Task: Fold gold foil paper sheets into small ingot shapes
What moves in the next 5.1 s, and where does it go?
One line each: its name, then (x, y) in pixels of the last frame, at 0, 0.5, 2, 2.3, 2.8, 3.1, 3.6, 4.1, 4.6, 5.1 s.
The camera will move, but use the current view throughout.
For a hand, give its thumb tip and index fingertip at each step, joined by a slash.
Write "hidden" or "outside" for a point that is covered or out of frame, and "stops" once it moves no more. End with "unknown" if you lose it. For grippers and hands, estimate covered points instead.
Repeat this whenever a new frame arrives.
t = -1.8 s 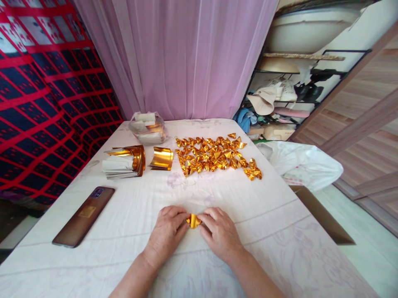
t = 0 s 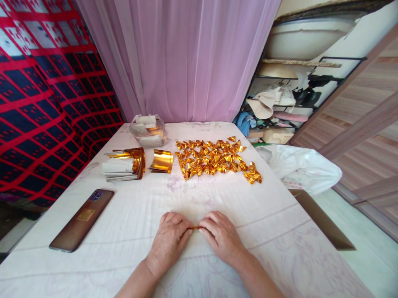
left hand: (191, 230)/(194, 231) (191, 227)/(192, 231) (187, 224)/(188, 222) (188, 224)/(188, 223) (187, 224)/(188, 221) (188, 224)/(193, 220) (188, 224)/(192, 219) (189, 224)/(192, 220) (188, 224)/(193, 219) (188, 224)/(194, 216)
right hand: (201, 227)/(200, 230) (201, 223)/(203, 228) (202, 219)/(204, 224) (203, 218)/(204, 224) (203, 219)/(203, 224) (206, 218)/(202, 223) (203, 220)/(194, 215) (203, 223)/(194, 216) (208, 223)/(199, 219) (198, 220)/(202, 220)

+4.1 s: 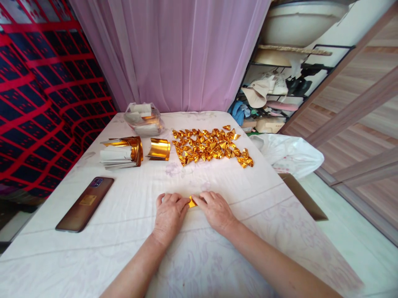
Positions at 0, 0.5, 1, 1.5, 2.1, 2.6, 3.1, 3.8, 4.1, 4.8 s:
right hand: (200, 204)/(191, 198) (205, 203)/(196, 200) (195, 201)/(199, 201) (206, 200)/(207, 201) (198, 197)/(198, 201) (201, 198)/(198, 201) (201, 197)/(198, 201) (201, 197)/(198, 201) (201, 197)/(198, 201) (201, 199)/(196, 197)

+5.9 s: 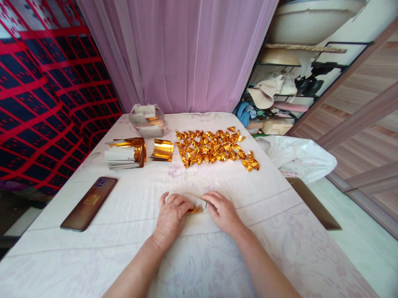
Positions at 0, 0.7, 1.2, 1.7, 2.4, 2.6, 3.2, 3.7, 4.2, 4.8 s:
gold foil paper sheet: (197, 206) (194, 206) stops
left hand: (184, 207)/(194, 210) (191, 209)/(190, 210) (187, 209)/(190, 208) (188, 217)/(188, 214) (188, 215)/(190, 214) (190, 217)/(188, 216) (189, 218)/(187, 216) (188, 217)/(187, 216) (188, 216)/(187, 215) (179, 211)/(189, 205)
right hand: (211, 204)/(200, 199) (207, 207)/(197, 207) (195, 216)/(192, 219) (195, 217)/(193, 218) (194, 212)/(194, 213) (194, 212)/(194, 213) (193, 211)/(194, 212) (196, 210)/(194, 211) (194, 210)/(194, 209) (207, 207)/(196, 199)

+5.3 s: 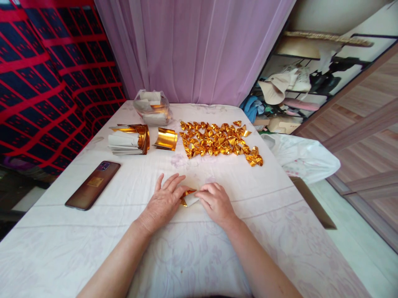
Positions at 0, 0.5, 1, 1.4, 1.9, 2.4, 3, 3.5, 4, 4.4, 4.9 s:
left hand: (178, 196)/(188, 191) (180, 204)/(183, 198) (185, 209)/(187, 208) (186, 206)/(188, 204) (187, 206)/(188, 204) (187, 206)/(187, 204) (185, 205)/(187, 202) (183, 205)/(185, 203) (173, 200)/(176, 199) (169, 199)/(174, 189) (175, 198)/(179, 196)
right hand: (202, 196)/(195, 197) (192, 210)/(186, 208) (192, 207)/(189, 210) (193, 205)/(190, 205) (194, 205)/(191, 206) (194, 204)/(191, 205) (194, 204)/(190, 205) (194, 206)/(185, 205) (194, 207)/(188, 204) (193, 205)/(191, 206) (191, 207)/(187, 206)

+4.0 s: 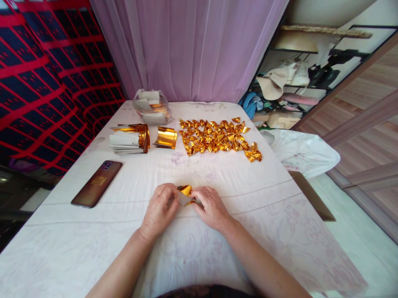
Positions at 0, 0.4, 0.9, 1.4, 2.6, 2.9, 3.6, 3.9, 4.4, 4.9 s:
left hand: (174, 197)/(177, 195) (170, 196)/(174, 187) (176, 194)/(180, 193) (177, 200)/(181, 197) (183, 200)/(185, 197) (182, 197)/(183, 197) (181, 192)/(181, 194) (181, 192)/(182, 193) (184, 193)/(188, 190) (179, 192)/(187, 190)
right hand: (195, 203)/(189, 200) (193, 201)/(191, 202) (192, 202)/(187, 202) (191, 202)/(189, 202) (197, 199)/(192, 201) (199, 197)/(194, 200) (199, 193)/(198, 195) (199, 193)/(198, 195) (192, 192)/(197, 194) (200, 192)/(198, 194)

